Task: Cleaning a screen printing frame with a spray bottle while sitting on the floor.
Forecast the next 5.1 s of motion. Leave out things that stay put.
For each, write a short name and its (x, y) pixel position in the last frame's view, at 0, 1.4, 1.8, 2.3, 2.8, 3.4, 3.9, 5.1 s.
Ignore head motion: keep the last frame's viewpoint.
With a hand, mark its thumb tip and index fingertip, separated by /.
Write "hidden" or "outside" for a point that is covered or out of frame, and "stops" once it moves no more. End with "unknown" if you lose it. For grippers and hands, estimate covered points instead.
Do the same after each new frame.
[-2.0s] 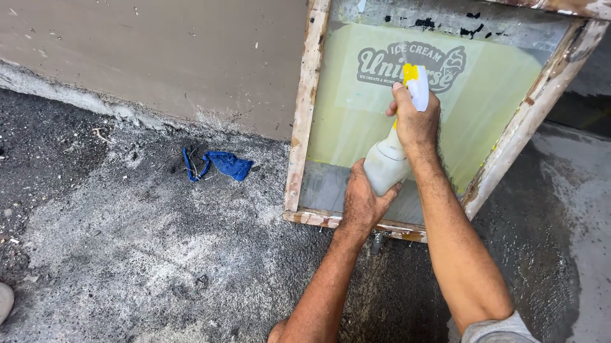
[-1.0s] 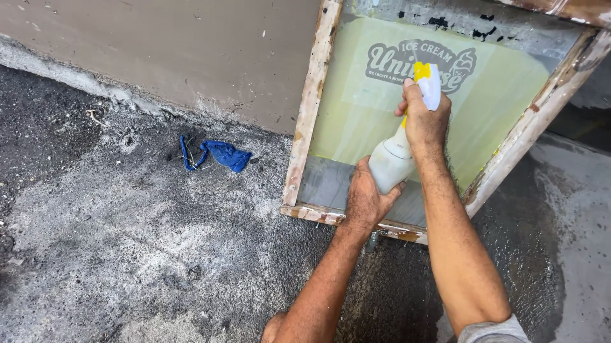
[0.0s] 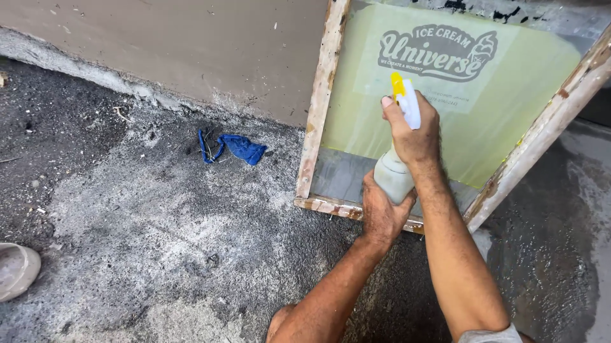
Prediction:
white spray bottle with yellow nozzle: (398, 152) (389, 147) (390, 149) (390, 153) (385, 161) (386, 170) (392, 172) (391, 181)
left hand: (416, 191)/(376, 169) (412, 188)/(373, 165) (412, 188)/(374, 166) (411, 189)/(374, 167) (407, 197)/(373, 175) (409, 202)/(373, 182) (409, 209)/(376, 185) (406, 217)/(375, 194)
right hand: (387, 101)/(390, 102) (378, 91)/(385, 103) (380, 91)/(386, 106) (381, 91)/(390, 111) (378, 102)/(385, 118) (375, 116)/(383, 124) (391, 116)/(398, 122) (397, 125)/(407, 132)

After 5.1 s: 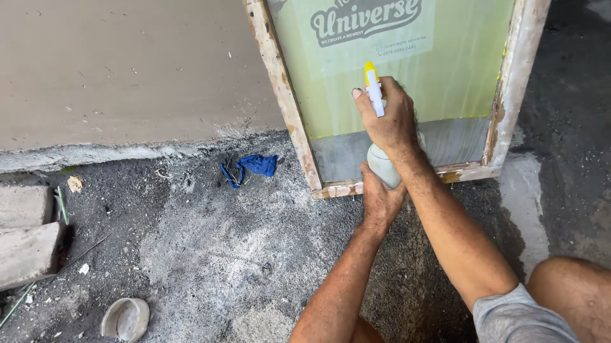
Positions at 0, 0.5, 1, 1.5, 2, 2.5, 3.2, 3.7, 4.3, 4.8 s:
white spray bottle with yellow nozzle: (381, 146) (379, 144) (384, 146) (380, 147) (368, 150) (367, 147) (391, 153) (409, 149) (444, 148) (451, 152)
left hand: (414, 173)/(378, 161) (417, 169)/(378, 159) (420, 170)/(380, 158) (420, 169)/(380, 160) (412, 168)/(372, 162) (407, 166)/(368, 160) (429, 174)/(386, 162) (445, 178)/(401, 160) (472, 181)/(427, 159) (480, 184)/(432, 162)
right hand: (357, 93)/(372, 93) (355, 93)/(369, 95) (358, 94)/(373, 97) (349, 101)/(359, 97) (333, 107)/(345, 107) (336, 103)/(350, 104) (362, 109)/(371, 100) (390, 103)/(399, 97) (431, 96)/(438, 92) (436, 103)/(446, 97)

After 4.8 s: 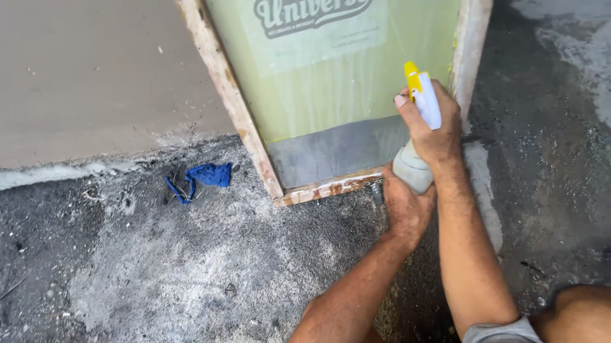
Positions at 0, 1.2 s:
white spray bottle with yellow nozzle: (415, 148) (387, 171)
left hand: (441, 177)/(396, 158) (375, 102)/(385, 111)
right hand: (401, 99)/(409, 93) (372, 142)/(380, 121)

